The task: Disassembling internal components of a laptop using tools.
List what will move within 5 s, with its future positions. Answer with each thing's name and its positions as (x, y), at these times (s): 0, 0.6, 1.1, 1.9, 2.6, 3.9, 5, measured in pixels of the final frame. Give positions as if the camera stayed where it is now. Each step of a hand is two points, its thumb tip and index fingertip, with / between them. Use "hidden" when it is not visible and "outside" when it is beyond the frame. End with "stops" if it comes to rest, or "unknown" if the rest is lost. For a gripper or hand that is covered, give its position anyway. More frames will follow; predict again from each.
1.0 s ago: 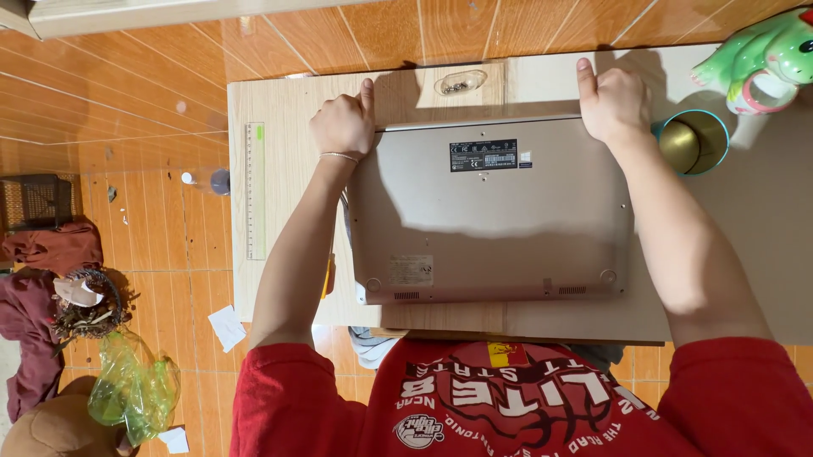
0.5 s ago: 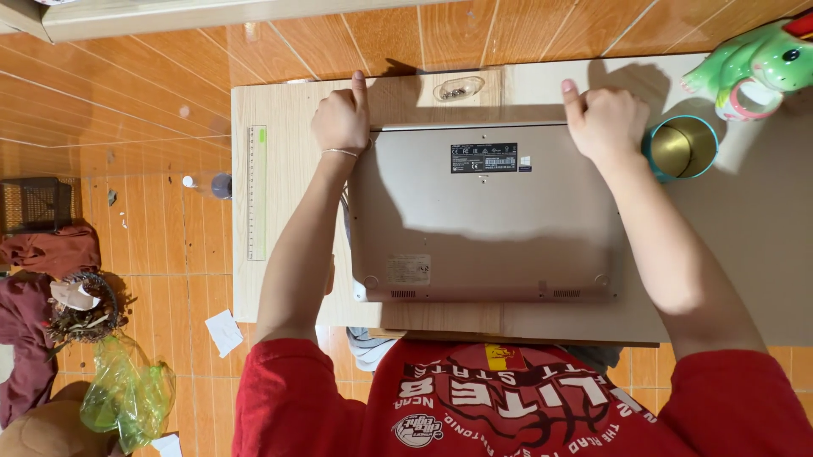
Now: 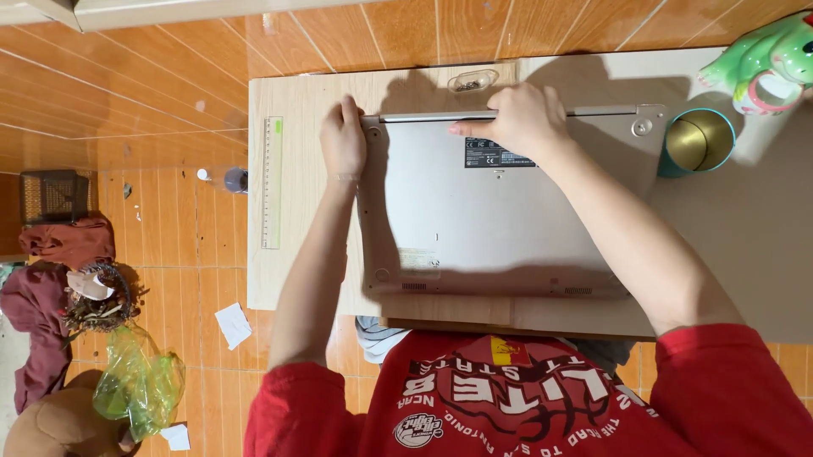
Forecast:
silver laptop: (506, 207) (517, 206) (526, 212) (507, 225) (531, 228) (552, 208) (558, 254)
left hand: (345, 93)/(359, 119) (356, 87)/(377, 117) (377, 156)/(385, 142) (578, 64)/(545, 105) (509, 59)/(499, 77) (484, 79)/(488, 115) (608, 152)/(565, 178)
right hand: (452, 142)/(507, 133) (482, 135)/(542, 145) (495, 143)/(553, 153) (636, 88)/(641, 89) (529, 66)/(547, 103) (579, 43)/(596, 93) (714, 194)/(715, 235)

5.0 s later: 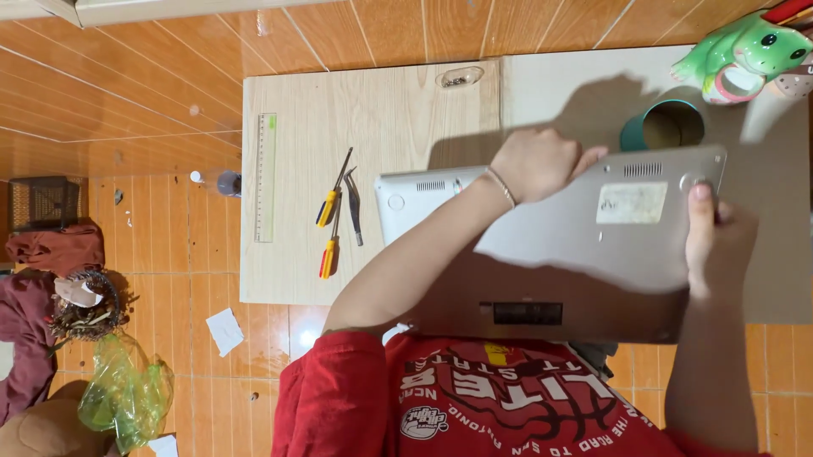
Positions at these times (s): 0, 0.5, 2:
silver laptop: (549, 251) (550, 275) (545, 280)
left hand: (597, 151)/(555, 177) (469, 176)/(450, 202) (476, 150)/(457, 176)
right hand: (695, 192)/(697, 232) (686, 229)/(676, 262) (512, 183)/(529, 207)

